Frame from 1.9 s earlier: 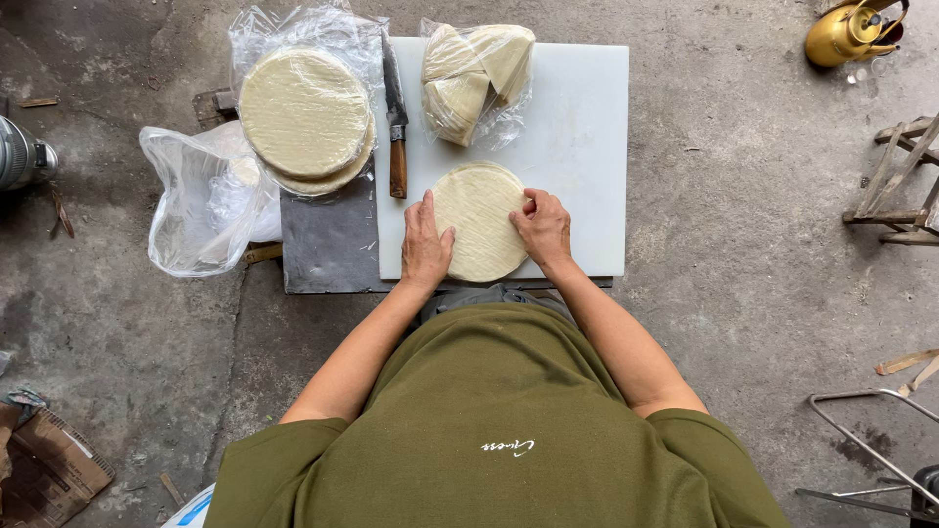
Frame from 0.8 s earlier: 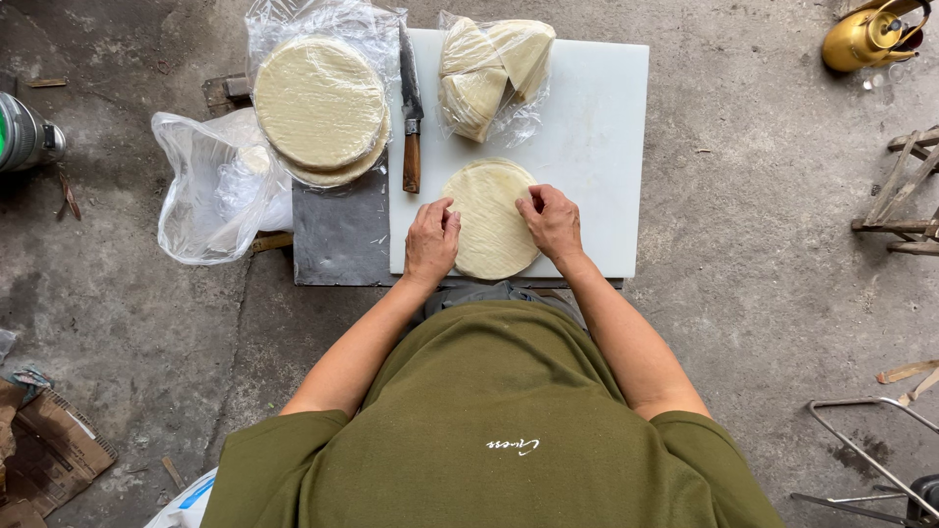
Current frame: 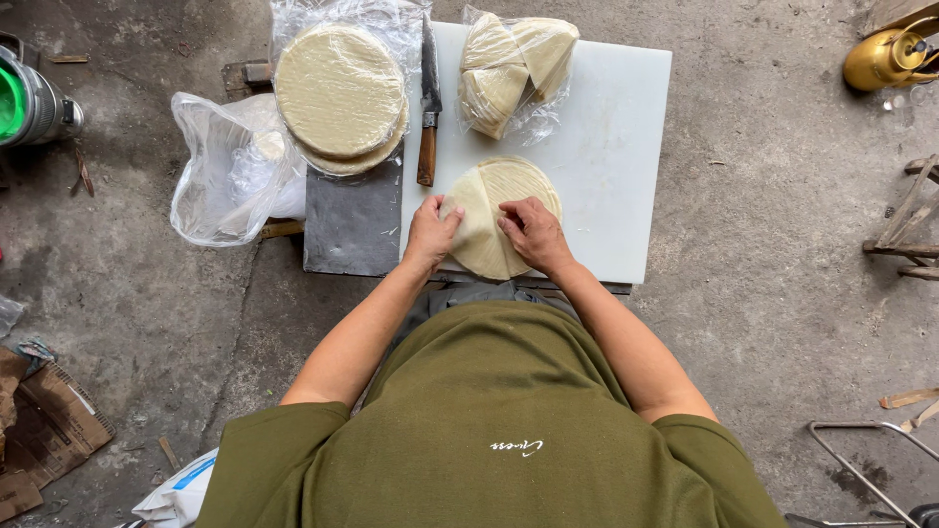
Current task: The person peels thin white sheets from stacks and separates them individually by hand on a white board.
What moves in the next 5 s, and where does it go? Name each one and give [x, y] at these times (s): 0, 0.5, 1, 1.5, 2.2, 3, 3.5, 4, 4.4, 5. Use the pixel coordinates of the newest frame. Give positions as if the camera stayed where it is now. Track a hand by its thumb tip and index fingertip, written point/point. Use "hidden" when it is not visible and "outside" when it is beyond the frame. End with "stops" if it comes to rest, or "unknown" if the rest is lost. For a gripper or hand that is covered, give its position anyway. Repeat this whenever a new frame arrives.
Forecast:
thin round white dough sheet: [475, 223] [434, 225] [329, 203] [396, 233] [523, 224] [502, 232] [520, 237] [534, 225] [544, 216] [511, 216]
left hand: [461, 206]/[455, 199] [405, 180]/[398, 184] [317, 176]/[309, 175] [367, 199]/[381, 210] [474, 205]/[479, 195] [494, 214]/[500, 200] [514, 227]/[532, 192] [520, 222]/[548, 194] [532, 234]/[544, 196] [520, 233]/[524, 215]
right hand: [502, 221]/[502, 207] [500, 224]/[499, 208] [524, 212]/[543, 188] [521, 210]/[538, 186] [567, 202]/[559, 191] [521, 225]/[512, 221] [541, 229]/[521, 221] [541, 234]/[522, 235] [531, 235]/[531, 235] [533, 236]/[524, 234]

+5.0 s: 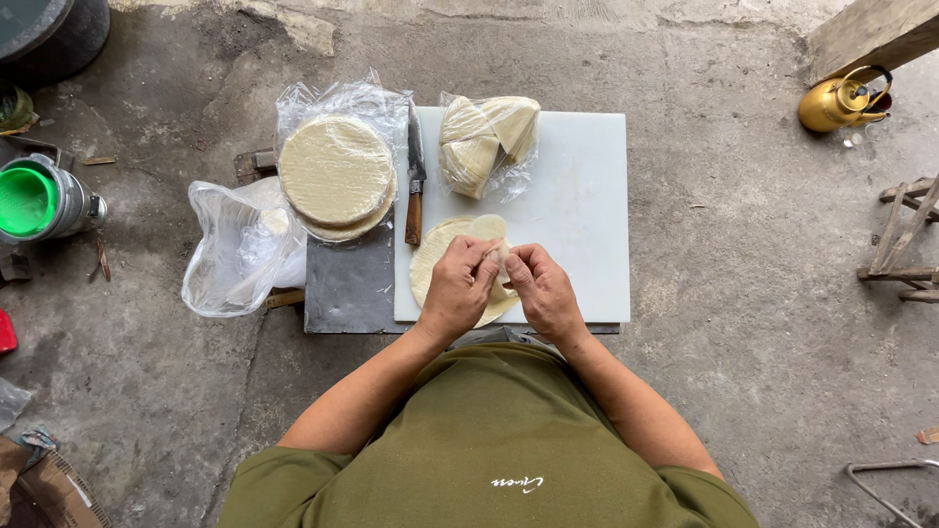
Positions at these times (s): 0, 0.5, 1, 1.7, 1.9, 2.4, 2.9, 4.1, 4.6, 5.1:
thin round white dough sheet: [491, 243] [490, 245] [504, 260] [621, 270] [649, 230] [569, 239] [570, 240] hidden hidden hidden
thin round white dough sheet: hidden hidden [486, 268] [454, 253] [459, 253] [459, 260] [466, 255] [565, 242] stops
left hand: [498, 256]/[501, 240] [433, 227]/[444, 224] [476, 244]/[480, 244] [412, 231]/[412, 239] [422, 232]/[414, 235] [427, 243]/[422, 244] [431, 240]/[427, 239] [531, 222]/[526, 202] [529, 225]/[522, 207] [530, 223]/[522, 220]
right hand: [510, 258]/[503, 258] [530, 255]/[521, 248] [525, 249]/[510, 248] [661, 259]/[645, 255] [645, 232]/[637, 246] [603, 256]/[620, 248] [617, 250]/[624, 249] [607, 234]/[610, 232] [609, 231]/[615, 233] [606, 238]/[618, 233]

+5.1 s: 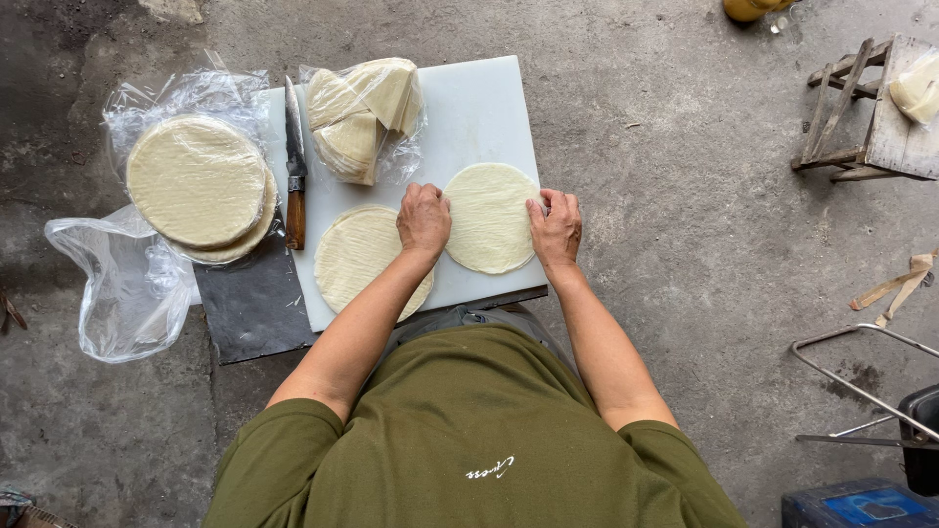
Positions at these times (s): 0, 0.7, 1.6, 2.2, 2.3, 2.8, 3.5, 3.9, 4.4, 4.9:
thin round white dough sheet: [489, 219] [489, 214] [455, 209] stops
thin round white dough sheet: [367, 257] [367, 257] [367, 257] [313, 268] [308, 267] [297, 272] [284, 272] [349, 262] [212, 286] [197, 304]
left hand: [448, 201]/[439, 198] [441, 198]/[435, 195] [354, 272]/[320, 250] [315, 264]/[334, 257] [317, 266]/[334, 259] [323, 281]/[320, 252] [310, 268]/[314, 250] [298, 269]/[289, 252] [260, 239]/[308, 233] [276, 318]/[270, 249]
right hand: [530, 202]/[543, 194] [531, 193]/[539, 182] [443, 275]/[451, 261] [325, 290]/[340, 280] [307, 298]/[328, 284] [335, 276]/[343, 276] [341, 256]/[351, 248] [412, 222]/[422, 218] [276, 343]/[271, 325] [306, 277]/[309, 258]

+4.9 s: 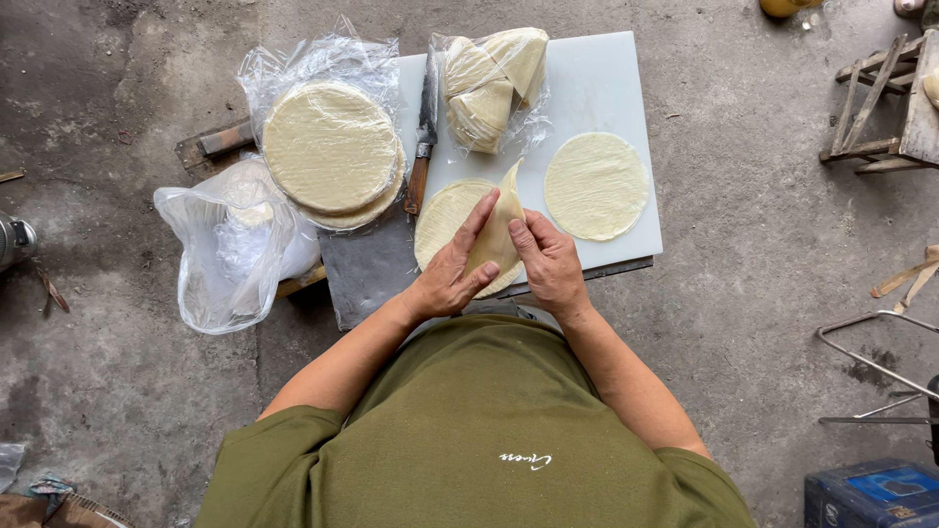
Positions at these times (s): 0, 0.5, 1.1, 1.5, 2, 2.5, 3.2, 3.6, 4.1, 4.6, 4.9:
thin round white dough sheet: hidden hidden hidden hidden [462, 216] [466, 237] [362, 258] [324, 289] [333, 282] [560, 242] [571, 217]
thin round white dough sheet: [499, 232] [502, 209] [484, 235] [497, 225] [537, 222] [524, 237] [562, 213] [506, 209] [462, 229] stops
left hand: [496, 264]/[491, 197] [495, 255]/[494, 200] [465, 221]/[484, 216] [489, 231]/[494, 211] [424, 223]/[427, 212] [442, 217]/[451, 229] [311, 242]/[323, 241] [272, 273]/[283, 258] [309, 262]/[328, 253] [552, 247]/[536, 236] [528, 199]/[544, 212]
right hand: [516, 227]/[502, 213] [504, 238]/[493, 233] [500, 241]/[496, 241] [507, 224]/[506, 220] [582, 233]/[576, 233] [558, 219]/[556, 222] [617, 187]/[608, 191] [550, 196]/[539, 196] [509, 229]/[521, 225] [564, 229]/[547, 213] [604, 218]/[589, 204]

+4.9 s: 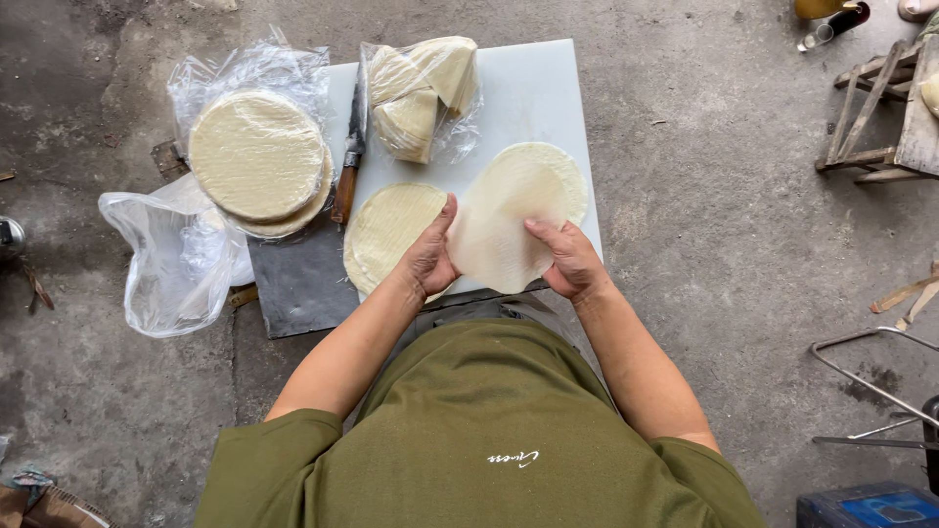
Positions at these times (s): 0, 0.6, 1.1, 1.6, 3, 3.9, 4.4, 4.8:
thin round white dough sheet: [506, 224] [543, 194] [545, 189] [534, 190] stops
thin round white dough sheet: [399, 232] [399, 232] [399, 232] [399, 232] [416, 223] [406, 219] stops
left hand: [454, 206]/[478, 219] [509, 208]/[513, 213] [519, 217]/[521, 228] [484, 228]/[474, 233] [399, 244]/[375, 219] [375, 246]/[377, 218] [373, 251]/[374, 223] [373, 251]/[372, 227]
right hand: [532, 227]/[520, 212] [577, 179]/[591, 149] [581, 166]/[587, 135] [563, 168]/[569, 139] [399, 231]/[401, 232] [388, 231]/[383, 229] [382, 233]/[379, 234] [383, 234]/[381, 237]

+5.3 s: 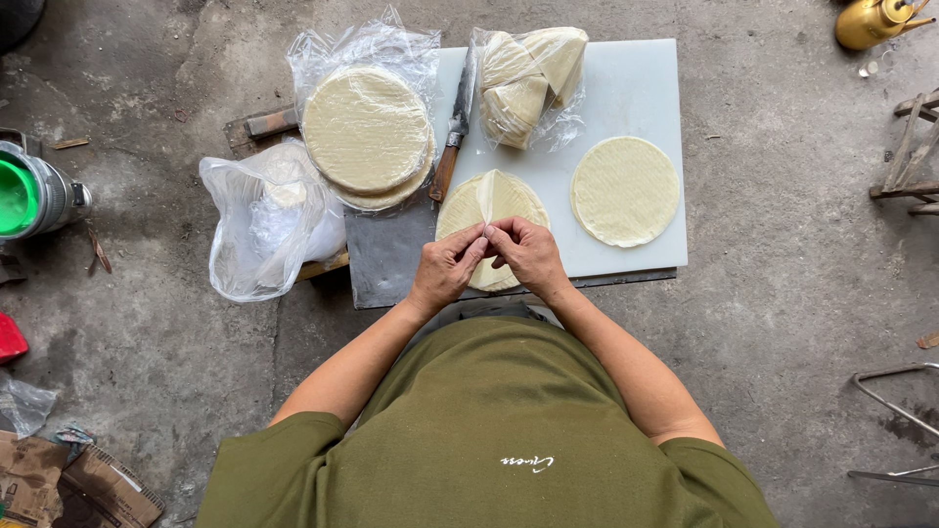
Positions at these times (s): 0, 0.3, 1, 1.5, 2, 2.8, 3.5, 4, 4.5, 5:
thin round white dough sheet: [493, 214] [494, 216] [491, 227] [495, 216] [497, 235] [515, 236] [576, 229] [695, 175] [622, 176] [625, 179]
thin round white dough sheet: hidden hidden hidden hidden hidden [498, 230] [475, 222] [462, 233] [467, 229] [480, 231]
left hand: [484, 243]/[485, 223] [480, 229]/[484, 229] [483, 239]/[483, 239] [479, 214]/[484, 220] [479, 218]/[490, 213] [515, 227]/[520, 226] [427, 188]/[444, 190] [426, 202]/[442, 209] [436, 208]/[449, 211] [453, 213]/[465, 223]
right hand: [491, 228]/[486, 232] [487, 234]/[487, 237] [491, 228]/[492, 232] [513, 230]/[505, 225] [500, 240]/[497, 233] [521, 234]/[524, 227] [639, 215]/[630, 211] [710, 153]/[701, 162] [585, 208]/[590, 197] [583, 204]/[587, 191]

